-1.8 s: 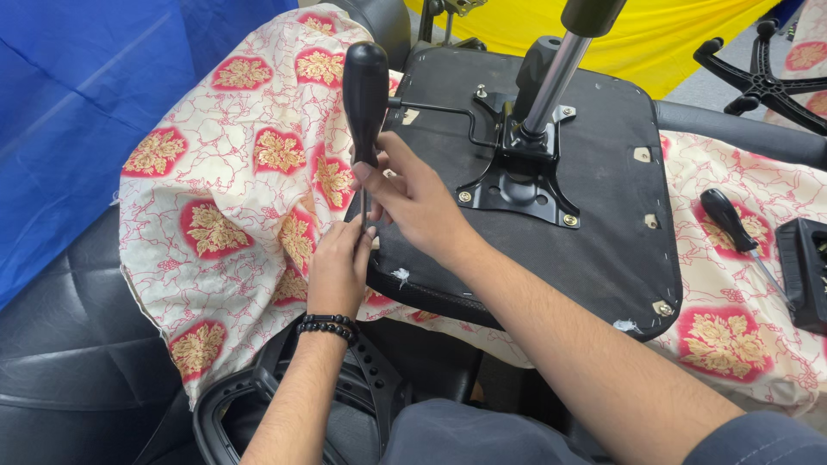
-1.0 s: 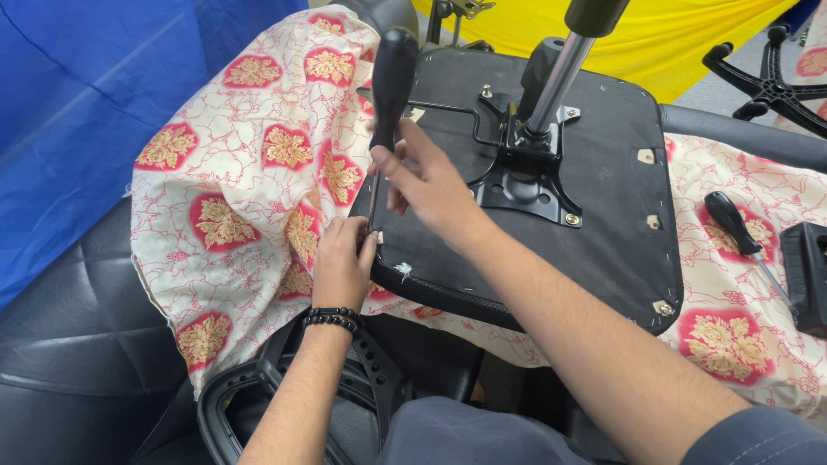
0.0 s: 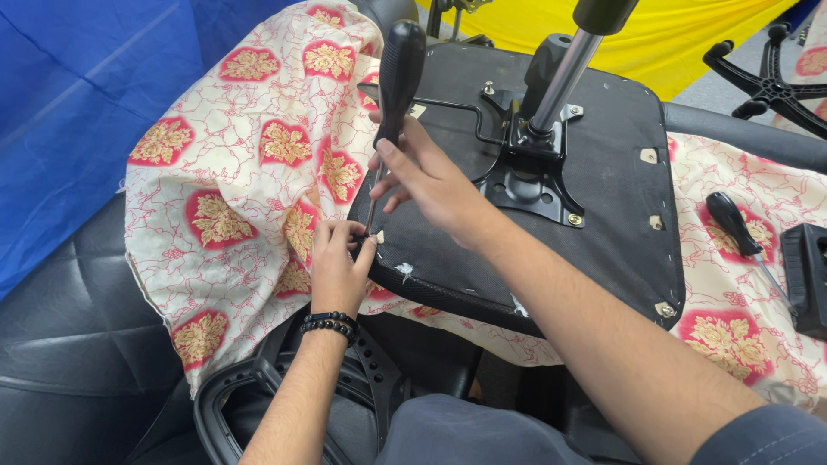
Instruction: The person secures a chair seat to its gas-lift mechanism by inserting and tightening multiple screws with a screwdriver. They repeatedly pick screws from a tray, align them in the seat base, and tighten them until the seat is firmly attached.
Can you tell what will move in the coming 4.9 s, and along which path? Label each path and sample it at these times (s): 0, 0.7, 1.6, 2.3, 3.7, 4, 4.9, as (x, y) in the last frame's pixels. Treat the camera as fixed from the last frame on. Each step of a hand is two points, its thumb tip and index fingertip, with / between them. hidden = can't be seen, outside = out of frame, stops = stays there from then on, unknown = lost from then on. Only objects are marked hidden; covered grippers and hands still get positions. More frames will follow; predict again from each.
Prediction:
long black-handled screwdriver: (390, 129) (369, 136) (376, 140) (444, 125) (753, 257) (770, 251) (759, 251)
left hand: (374, 239)/(361, 232) (377, 240)/(361, 234) (377, 238)/(360, 233) (379, 248)/(366, 217) (631, 279)/(632, 275) (648, 265)/(642, 235) (652, 249)/(648, 232)
right hand: (382, 144)/(372, 116) (363, 163)/(348, 135) (358, 167)/(364, 124) (417, 135)/(429, 121) (701, 283)/(716, 257) (711, 270)/(726, 236) (803, 307)/(797, 299)

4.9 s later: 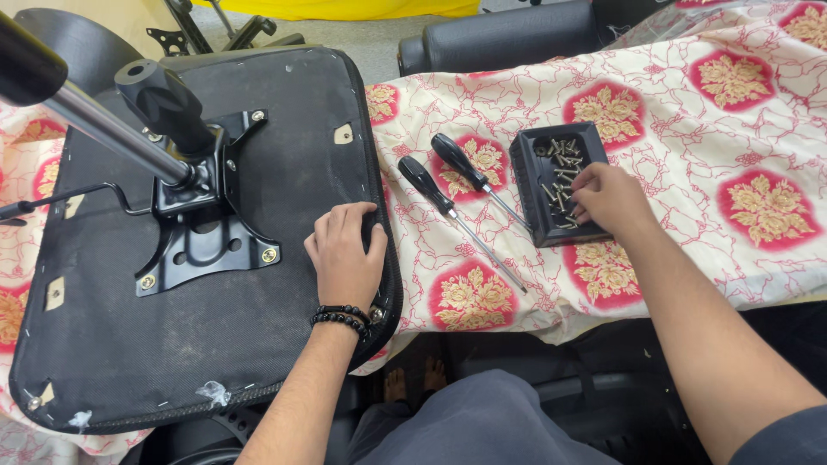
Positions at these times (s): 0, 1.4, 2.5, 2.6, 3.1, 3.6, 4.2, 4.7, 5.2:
long black-handled screwdriver: (454, 216) (454, 216) (454, 216) (454, 216) (454, 216) (454, 216) (434, 194) (456, 211) (444, 221)
left hand: (379, 228)/(372, 210) (363, 227)/(353, 211) (348, 226)/(349, 220) (346, 225)/(345, 219) (351, 230)/(348, 219) (351, 224)/(348, 217) (361, 217)/(368, 207) (352, 219)/(349, 189) (360, 222)/(351, 198)
right hand: (580, 195)/(576, 188) (486, 157)/(493, 139) (358, 223)/(354, 213) (360, 226)/(355, 215) (365, 224)/(358, 211) (352, 217)/(362, 207) (426, 212)/(440, 199) (448, 212)/(468, 198) (439, 220)/(454, 206)

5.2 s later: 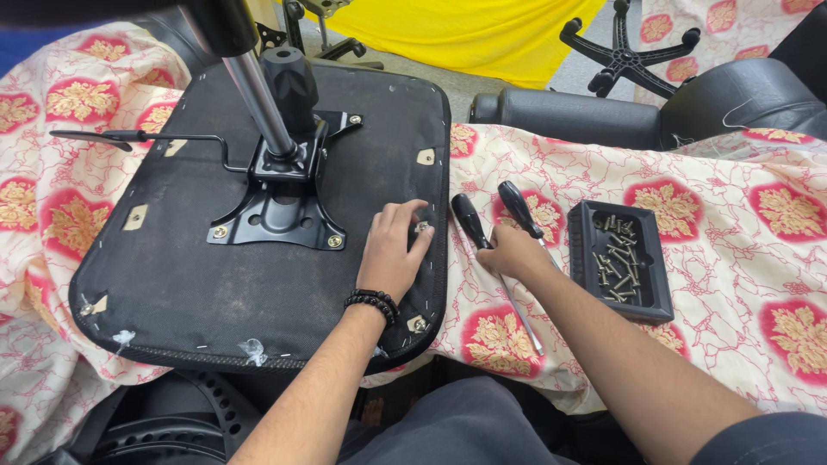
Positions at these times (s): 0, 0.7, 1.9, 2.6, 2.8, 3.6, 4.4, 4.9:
long black-handled screwdriver: (488, 256) (547, 164) (471, 127) (445, 124) (443, 119) (444, 123) (440, 123) (449, 125)
right hand: (481, 254)/(497, 245) (550, 153)/(549, 156) (458, 146)/(454, 132) (430, 145)/(436, 117) (429, 142)/(428, 111) (433, 142)/(441, 121) (437, 139)/(431, 121) (437, 146)/(442, 110)

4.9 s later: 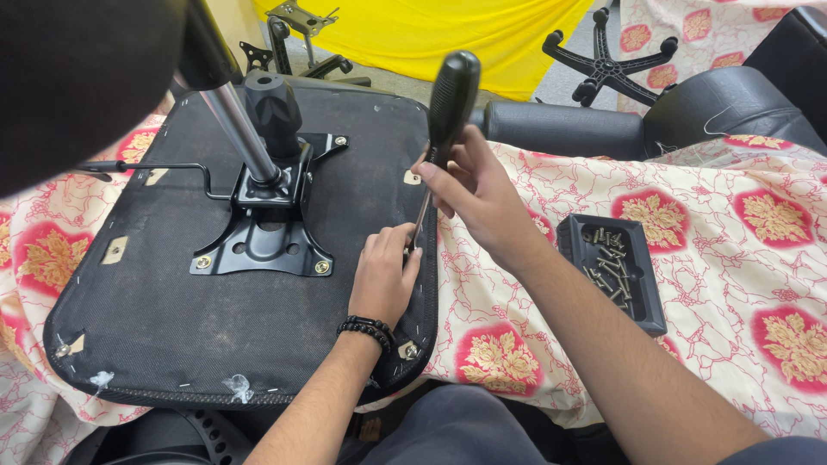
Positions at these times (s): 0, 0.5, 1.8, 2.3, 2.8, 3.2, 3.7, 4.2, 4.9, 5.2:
long black-handled screwdriver: (438, 152) (433, 150) (455, 152) (449, 149) (439, 147) (448, 149) (441, 151) (442, 151) (452, 158) (431, 152)
left hand: (418, 252)/(413, 228) (420, 253)/(415, 226) (420, 254)/(415, 223) (421, 249)/(417, 227) (423, 248)/(418, 238) (422, 245)/(420, 235) (425, 240)/(418, 235) stops

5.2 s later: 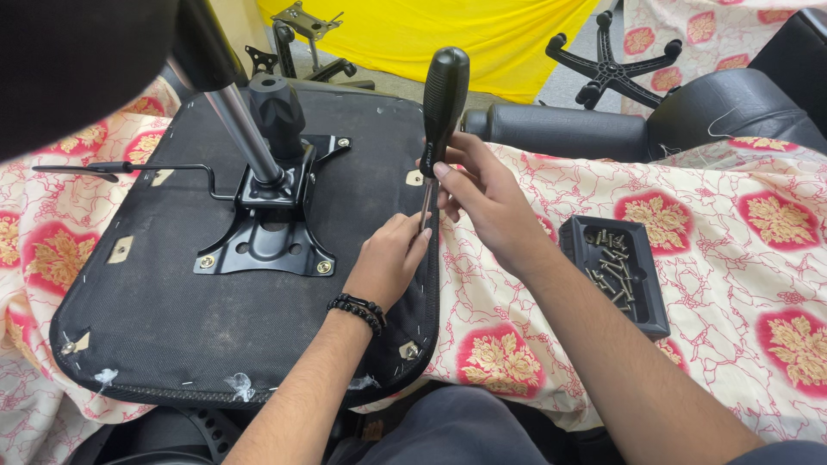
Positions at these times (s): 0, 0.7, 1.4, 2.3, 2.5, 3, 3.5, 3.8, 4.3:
long black-handled screwdriver: (434, 150) (453, 159) (442, 152) (450, 158) (449, 150) (446, 151) (442, 149) (437, 149) (444, 155)
left hand: (428, 234)/(427, 217) (427, 238)/(423, 230) (424, 243)/(422, 236) (433, 243)/(424, 235) (423, 237)/(422, 227) (424, 249)/(420, 227) (422, 250)/(417, 239) (423, 249)/(418, 240) (420, 248)/(417, 231)

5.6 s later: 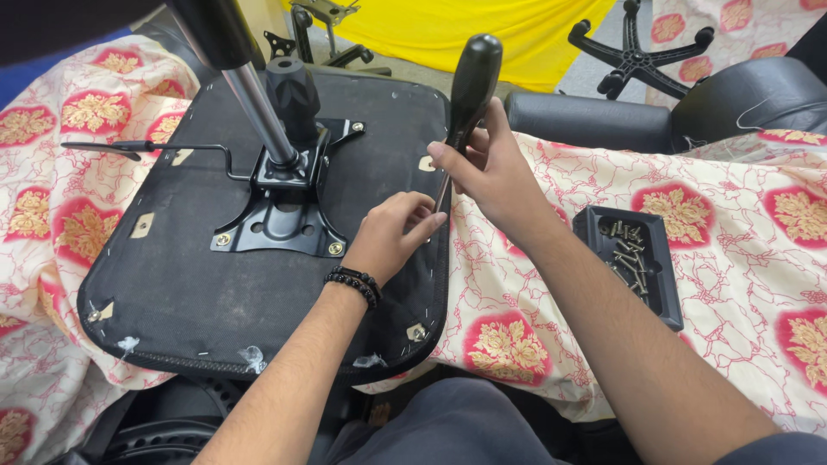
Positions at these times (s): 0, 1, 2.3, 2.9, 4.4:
long black-handled screwdriver: (457, 139) (441, 133) (437, 146) (567, 212) (532, 249)
left hand: (439, 220)/(430, 209) (441, 207)/(432, 205) (440, 214)/(436, 203) (432, 236)/(419, 233) (471, 241)/(467, 239)
right hand: (432, 152)/(447, 113) (442, 161)/(434, 123) (428, 162)/(441, 145) (547, 197)/(558, 194) (631, 245)/(640, 240)

